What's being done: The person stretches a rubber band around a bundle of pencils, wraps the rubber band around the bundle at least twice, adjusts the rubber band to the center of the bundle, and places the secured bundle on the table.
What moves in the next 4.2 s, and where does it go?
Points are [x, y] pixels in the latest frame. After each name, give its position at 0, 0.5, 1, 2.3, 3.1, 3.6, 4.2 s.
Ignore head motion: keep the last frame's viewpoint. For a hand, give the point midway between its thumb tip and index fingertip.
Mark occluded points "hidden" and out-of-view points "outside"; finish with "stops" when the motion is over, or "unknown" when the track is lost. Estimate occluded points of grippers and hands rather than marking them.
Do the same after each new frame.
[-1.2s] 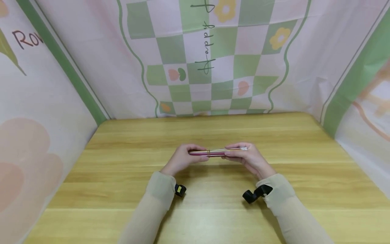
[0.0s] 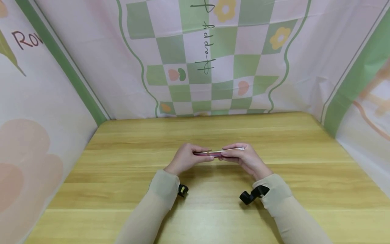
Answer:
left hand: [221, 155] [222, 156] [218, 156] [226, 157] [202, 148] stops
right hand: [231, 151] [230, 152] [235, 145] [232, 146] [237, 143] stops

